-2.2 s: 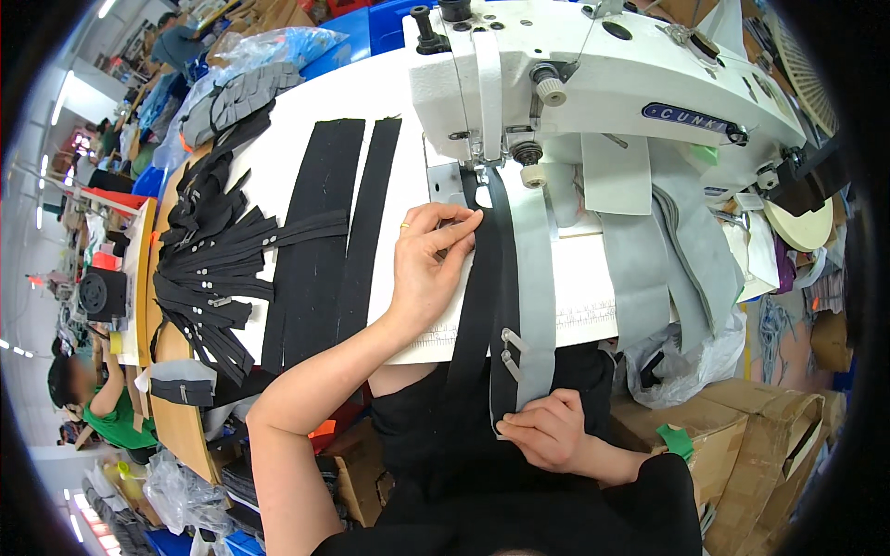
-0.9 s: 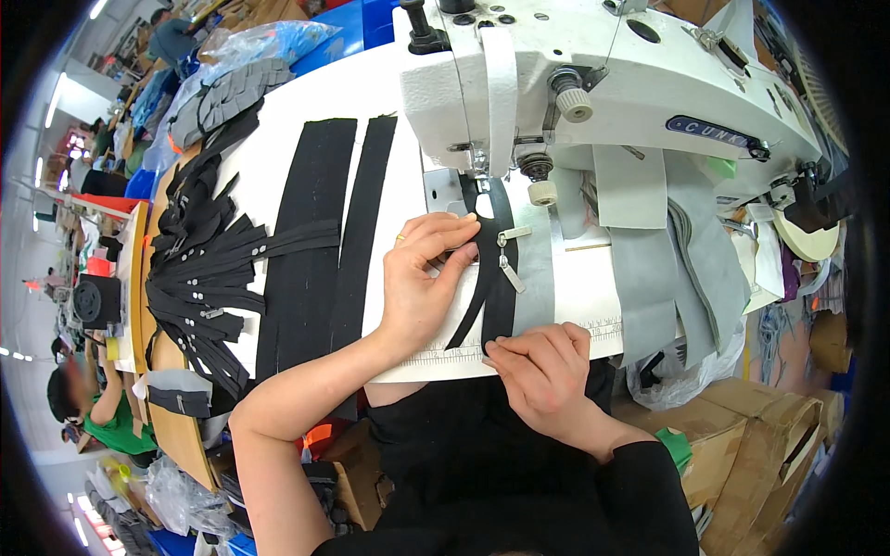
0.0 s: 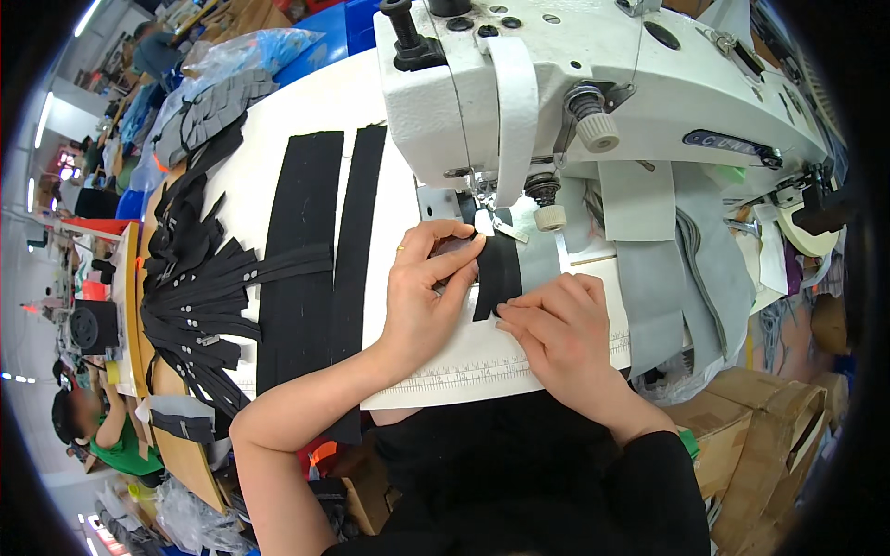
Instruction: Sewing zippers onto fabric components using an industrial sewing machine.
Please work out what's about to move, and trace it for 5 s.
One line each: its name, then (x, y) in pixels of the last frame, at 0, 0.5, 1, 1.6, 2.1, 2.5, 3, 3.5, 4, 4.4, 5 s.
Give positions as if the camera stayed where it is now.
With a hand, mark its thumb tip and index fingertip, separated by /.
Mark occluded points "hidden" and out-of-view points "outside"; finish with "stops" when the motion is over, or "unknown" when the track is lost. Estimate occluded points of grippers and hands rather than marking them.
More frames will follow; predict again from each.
black and gray zipper panel: (506, 259) (507, 251) (504, 234) (493, 208) hidden hidden hidden hidden hidden hidden hidden
gray fabric strip: (651, 296) (651, 296) (651, 296) (651, 296) (651, 296) (651, 296) (657, 278) (585, 350) (503, 356) (505, 376) (514, 359)
black zipper with silver pulls: (275, 267) (275, 267) (275, 267) (275, 267) (275, 267) (275, 267) (275, 267) (275, 267) (275, 267) (275, 267) (234, 290)
left hand: (467, 269)/(485, 241) (471, 274)/(487, 245) (486, 271)/(485, 246) (487, 271)/(476, 250) (442, 223)/(447, 216) (445, 181)/(460, 149) (369, 167)/(344, 136) (602, 333)/(596, 301) (512, 299)/(516, 278) (526, 328)/(523, 319) (305, 251)/(305, 244)
right hand: (513, 325)/(509, 315) (518, 312)/(512, 295) (539, 309)/(518, 280) (537, 308)/(523, 300) (540, 310)/(529, 302) (558, 314)/(549, 293) (652, 282)/(701, 241) (604, 374)/(593, 365) (534, 443)/(538, 427) (514, 324)/(525, 317) (529, 296)/(541, 300)

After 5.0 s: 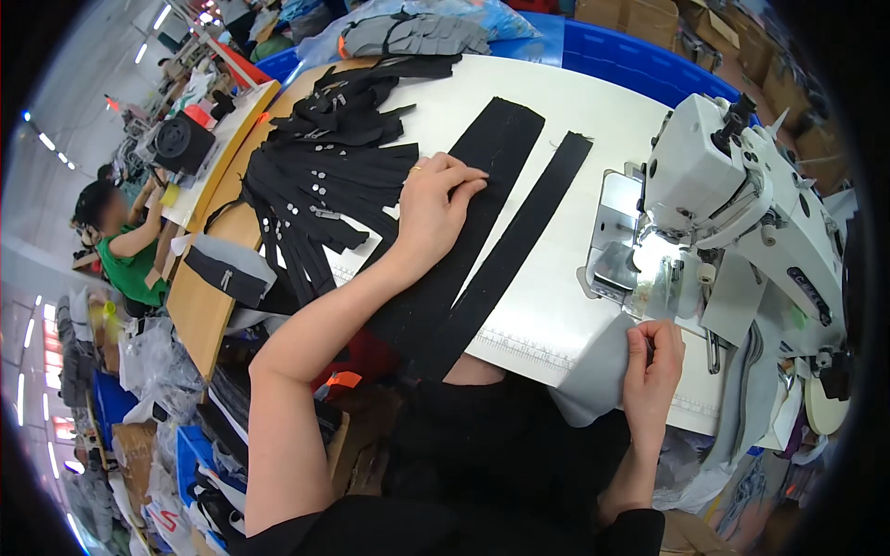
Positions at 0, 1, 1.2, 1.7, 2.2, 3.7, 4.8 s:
gray fabric strip: (598, 375) (572, 445) (550, 461) (631, 433) (630, 477) (681, 433) (658, 364)
black zipper with silver pulls: (394, 185) (546, 343) (538, 368) (595, 448) (632, 440) (657, 418) (640, 350)
left hand: (480, 194)/(483, 189) (539, 254)/(563, 271) (488, 211)/(543, 228) (586, 448)/(588, 435) (602, 434)/(599, 424) (629, 372)/(635, 356) (603, 325)/(618, 325)
right hand: (635, 331)/(640, 339) (569, 442)/(581, 440) (549, 461)/(560, 459) (634, 420)/(635, 417) (635, 420)/(648, 407) (668, 365)/(677, 352) (647, 255)/(660, 260)

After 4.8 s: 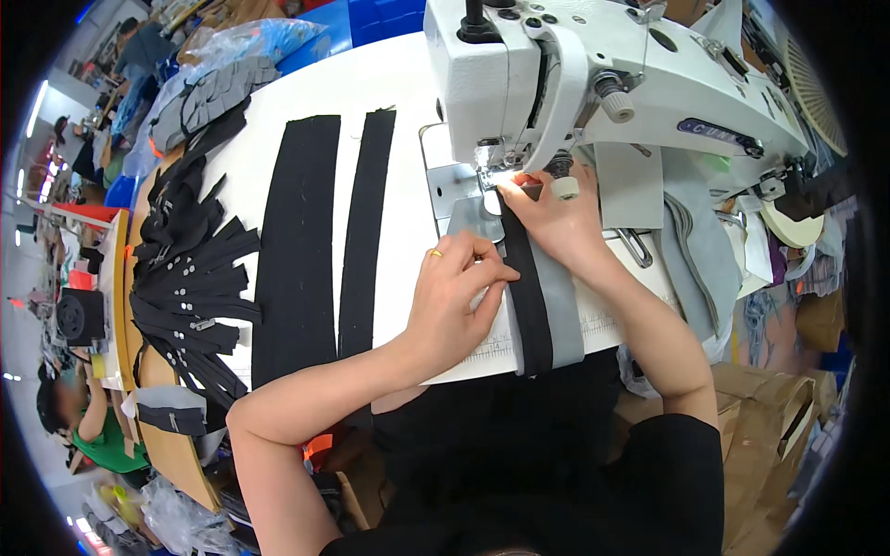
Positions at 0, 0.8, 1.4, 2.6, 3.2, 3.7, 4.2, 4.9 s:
gray fabric strip: (560, 313) (560, 318) (559, 261) stops
black zipper with silver pulls: (531, 309) (528, 309) (527, 255) stops
narrow black fabric strip: (362, 243) (362, 243) (382, 263) (477, 296) (493, 299) (495, 322) (495, 327) (501, 332)
left hand: (495, 286)/(510, 278) (412, 248)/(432, 241) (333, 224)/(333, 231) (475, 252)/(476, 271) (492, 257)/(486, 256) (504, 277)/(509, 271) (500, 262)/(505, 257) (471, 243)/(480, 225)
right hand: (510, 186)/(528, 182) (522, 199)/(542, 182) (417, 387)/(399, 369) (504, 364)/(523, 344) (512, 298)/(527, 283) (506, 303)/(513, 289) (505, 297)/(510, 304) (498, 241)/(515, 241)

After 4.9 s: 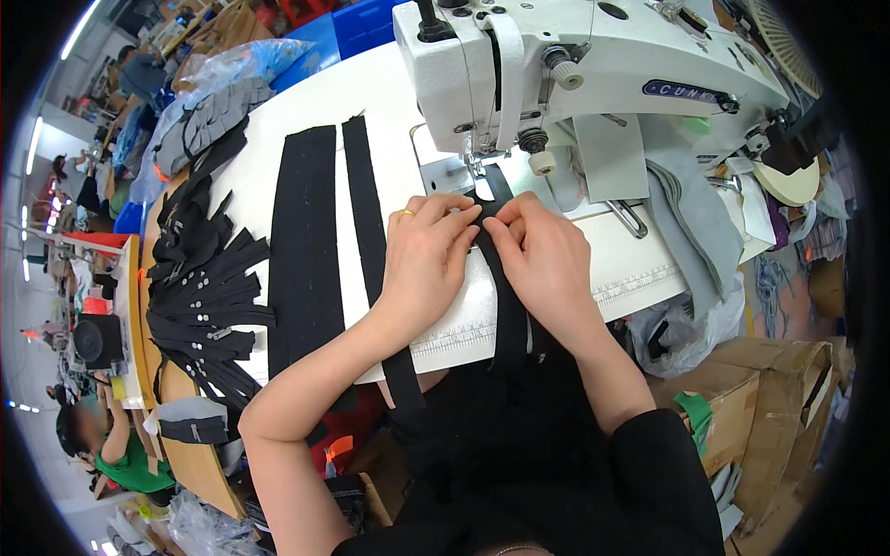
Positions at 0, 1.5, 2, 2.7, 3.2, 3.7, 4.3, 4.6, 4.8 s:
gray fabric strip: (538, 338) (538, 338) (565, 296) (568, 286) (569, 286) (568, 284) (574, 292) (565, 285) (559, 282)
black zipper with silver pulls: (501, 189) (501, 189) (541, 311) (540, 303) (539, 303) (539, 302) (540, 305) (537, 294) (528, 291)
narrow black fabric strip: (509, 320) (506, 304) (507, 300) (507, 295) (508, 295) (507, 295) (507, 298) (505, 284) (485, 284)
left hand: (466, 232)/(474, 214) (476, 247)/(476, 205) (477, 237)/(473, 200) (478, 235)/(470, 199) (477, 234)/(468, 197) (478, 233)/(467, 195) (475, 233)/(466, 198) (513, 304)/(485, 300) (476, 278)/(484, 286)
right hand: (493, 227)/(510, 226) (493, 222)/(515, 217) (511, 220)/(516, 202) (525, 228)/(502, 209) (521, 227)/(517, 213) (521, 224)/(520, 213) (526, 227)/(522, 208) (554, 354)/(570, 349) (539, 359)/(557, 347)

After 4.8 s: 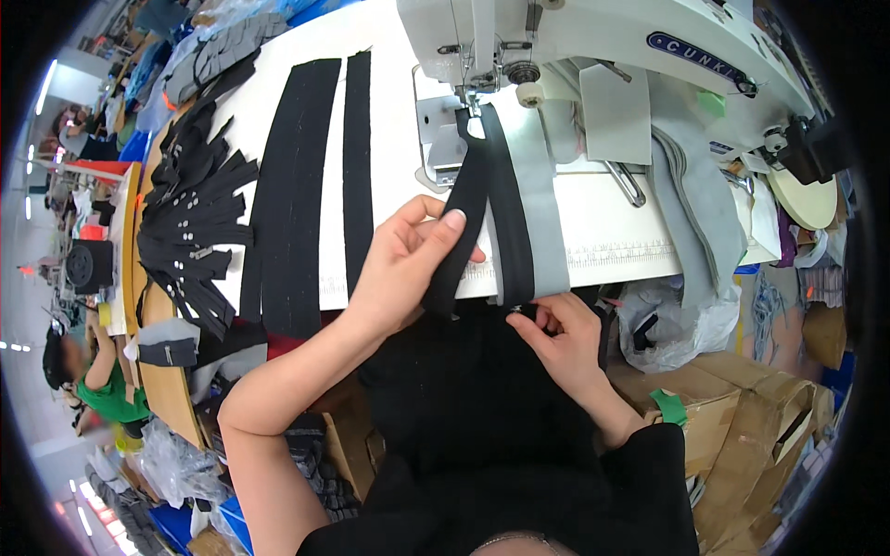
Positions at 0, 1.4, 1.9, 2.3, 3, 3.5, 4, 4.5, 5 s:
gray fabric strip: (545, 236) (546, 262) (544, 296) (544, 295) (543, 307) (535, 287) (533, 274) (525, 273) (530, 259)
black zipper with silver pulls: (513, 243) (519, 280) (518, 314) (519, 314) (511, 316) (501, 290) (504, 286) (492, 284) (500, 272)
narrow black fabric strip: (464, 222) (493, 280) (492, 320) (493, 322) (486, 300) (444, 278) (484, 275) (471, 242) (478, 234)
left hand: (455, 214)/(463, 225) (521, 342)/(518, 335) (527, 396)/(525, 385) (527, 402)/(523, 388) (457, 330)/(482, 294) (430, 326)/(467, 323) (448, 306)/(462, 294) (450, 177)/(467, 161) (462, 184)/(473, 169)
right hand: (516, 317)/(536, 308) (518, 393)/(524, 379) (528, 433)/(546, 413) (526, 431)/(523, 430) (533, 444)/(526, 435) (526, 441)/(521, 435) (525, 433)/(517, 429) (510, 438)/(505, 434) (509, 432)/(505, 426)

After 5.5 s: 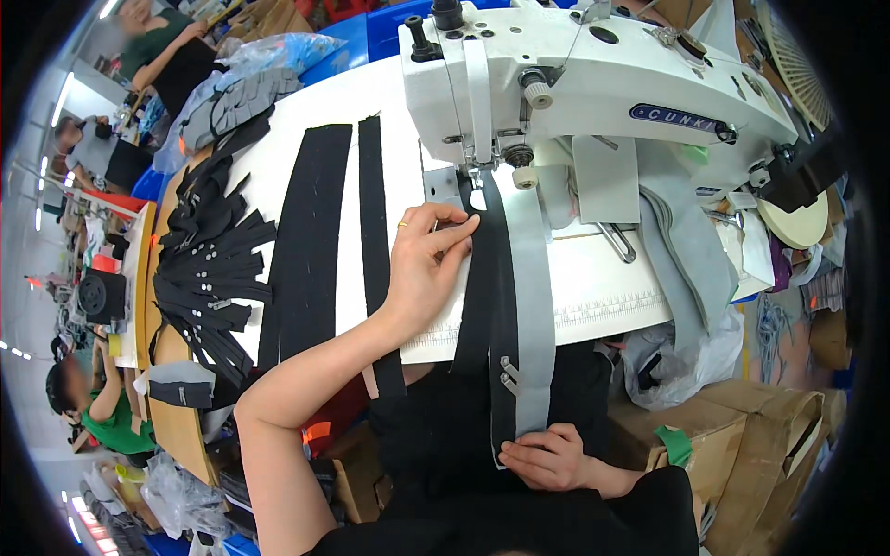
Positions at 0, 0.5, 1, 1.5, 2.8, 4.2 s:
gray fabric strip: (533, 306) (533, 295) (533, 270) (530, 253) (528, 244) (509, 198)
black zipper with silver pulls: (505, 317) (502, 302) (502, 278) (501, 259) (499, 252) (494, 199)
narrow black fabric strip: (478, 289) (477, 292) (476, 281) (477, 266) (481, 259) (467, 194)
right hand: (512, 462)/(504, 456) (509, 431)/(500, 424) (509, 385)/(504, 375) (505, 331)/(502, 317) (511, 312)/(506, 300) (516, 281)/(502, 256)

